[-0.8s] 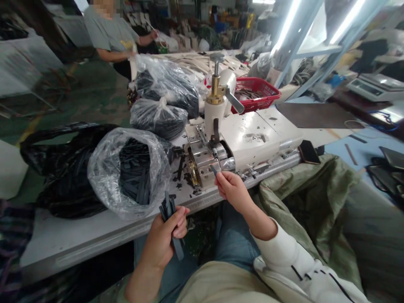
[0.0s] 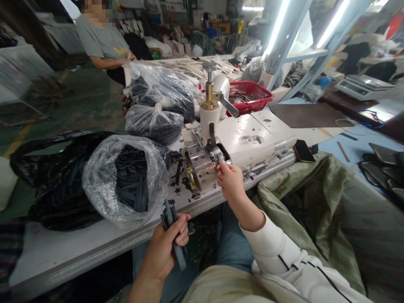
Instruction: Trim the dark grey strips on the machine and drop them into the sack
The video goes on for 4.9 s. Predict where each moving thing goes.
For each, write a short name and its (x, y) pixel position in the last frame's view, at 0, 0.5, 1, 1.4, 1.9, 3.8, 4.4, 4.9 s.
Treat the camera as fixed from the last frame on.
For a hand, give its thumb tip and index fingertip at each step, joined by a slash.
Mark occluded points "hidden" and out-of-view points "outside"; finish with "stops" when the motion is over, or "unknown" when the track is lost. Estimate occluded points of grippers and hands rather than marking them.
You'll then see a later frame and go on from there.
bundle of dark grey strips: (173, 232) (195, 247) (197, 257) (186, 256) (178, 243) (197, 250) (177, 249) (188, 256)
dark grey strip: hidden hidden (207, 255) (217, 224) (211, 224) hidden hidden hidden
left hand: (187, 217)/(190, 217) (207, 236)/(214, 223) (210, 238)/(214, 242) (204, 239)/(204, 233) (195, 223)/(194, 224) (210, 239)/(216, 222) (193, 231)/(197, 231) (205, 235)/(204, 238)
right hand: (220, 157)/(219, 169) (308, 208)/(315, 206) (206, 229)/(221, 241) (229, 209)/(230, 211) (227, 213)/(224, 224) (305, 220)/(305, 219) (209, 213)/(208, 223) (204, 226)/(198, 227)

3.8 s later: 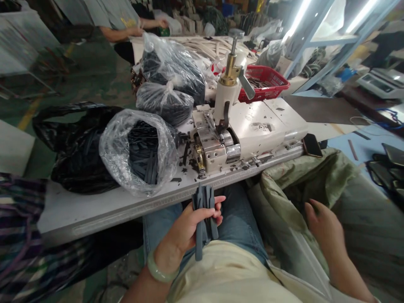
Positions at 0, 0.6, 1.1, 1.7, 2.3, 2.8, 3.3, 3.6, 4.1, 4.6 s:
bundle of dark grey strips: (204, 218) (185, 216) (195, 222) (191, 210) (190, 212) (209, 217) (200, 229) (204, 231) (185, 223) (180, 214)
dark grey strip: hidden (215, 203) (209, 202) (223, 146) (258, 148) hidden hidden hidden hidden hidden
dark grey strip: hidden hidden hidden hidden hidden hidden hidden (214, 217) (213, 201) (215, 197)
left hand: (216, 210)/(222, 197) (200, 203)/(203, 205) (212, 206)/(209, 210) (201, 193)/(206, 193) (204, 196)/(207, 190) (221, 212)/(229, 202) (212, 210)/(213, 218) (215, 207)/(220, 215) (201, 208)/(204, 206) (199, 203)/(197, 206)
right hand: (305, 206)/(304, 206) (216, 188)/(214, 198) (212, 197)/(205, 199) (223, 145)/(223, 153) (261, 146)/(254, 153) (273, 193)/(269, 186) (213, 216)/(207, 199) (215, 208)/(215, 197) (230, 191)/(233, 192) (236, 185)/(226, 189)

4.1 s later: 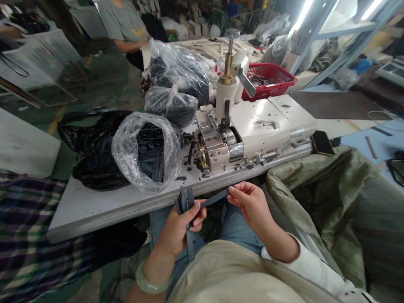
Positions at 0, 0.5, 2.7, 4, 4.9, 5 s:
bundle of dark grey strips: (187, 219) (183, 209) (195, 216) (185, 211) (174, 203) (174, 203)
dark grey strip: hidden hidden hidden (220, 209) (226, 149) (226, 148)
left hand: (202, 205)/(206, 203) (201, 200)/(199, 203) (210, 207)/(220, 198) (205, 206)/(207, 200) (194, 193)/(195, 184) (194, 193)/(195, 184)
right hand: (231, 189)/(235, 190) (237, 183)/(228, 187) unknown

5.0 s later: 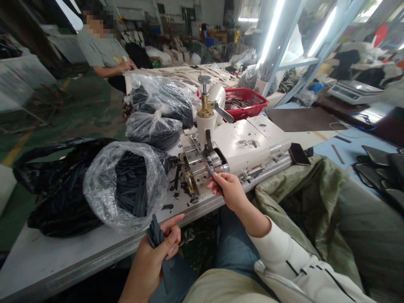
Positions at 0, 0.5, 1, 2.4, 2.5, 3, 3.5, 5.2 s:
bundle of dark grey strips: (159, 246) (160, 247) (183, 258) (170, 256) (169, 255) (166, 255) (163, 246) (184, 250)
left hand: (181, 230)/(182, 216) (182, 230)/(184, 218) (203, 240)/(210, 228) (191, 247)/(183, 252) (189, 245)/(181, 251) (183, 239)/(181, 246) (184, 232)/(178, 245) (177, 223)/(204, 226)
right hand: (213, 173)/(211, 181) (214, 166)/(212, 172) (303, 209)/(307, 208) (195, 241)/(188, 244) (190, 250)/(184, 248) (184, 237)/(189, 243) (186, 243)/(191, 246) (295, 210)/(298, 206)

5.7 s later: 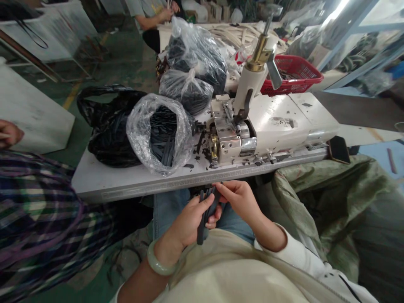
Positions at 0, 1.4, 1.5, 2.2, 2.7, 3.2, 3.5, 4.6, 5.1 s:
bundle of dark grey strips: (204, 214) (194, 193) (195, 193) (201, 199) (215, 214) (205, 199) (204, 198) (194, 193) (207, 203)
dark grey strip: (214, 202) (239, 138) (239, 138) hidden hidden hidden hidden hidden hidden
dark grey strip: hidden hidden hidden hidden hidden (226, 196) (217, 198) (246, 135) (257, 175)
left hand: (216, 195)/(221, 203) (211, 182)/(209, 190) (210, 181)/(209, 189) (211, 188)/(218, 180) (233, 203)/(234, 206) (224, 199)/(221, 199) (222, 197)/(218, 203) (212, 186)/(210, 192) (218, 186)/(225, 192)
right hand: (216, 186)/(215, 196) (240, 140)/(238, 149) (241, 139)/(239, 148) (328, 180)/(317, 184) (222, 195)/(226, 201) (228, 180)/(229, 189) (219, 188)/(218, 191) (252, 135)/(250, 145) (258, 167)/(254, 165)

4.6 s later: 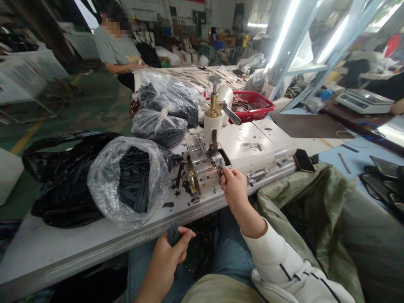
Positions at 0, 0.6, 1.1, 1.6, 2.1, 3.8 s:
bundle of dark grey strips: (174, 245) (190, 255) (198, 256) (178, 261) (173, 248) (173, 244)
dark grey strip: (222, 167) (239, 206) hidden hidden hidden hidden
dark grey strip: hidden hidden hidden (198, 246) (202, 253) hidden
left hand: (193, 231)/(193, 237) (201, 230)/(210, 234) (204, 233)/(215, 226) (183, 231)/(195, 226) (195, 231)/(192, 238) (160, 216)/(188, 213)
right hand: (227, 166)/(227, 176) (239, 197)/(235, 196) unknown

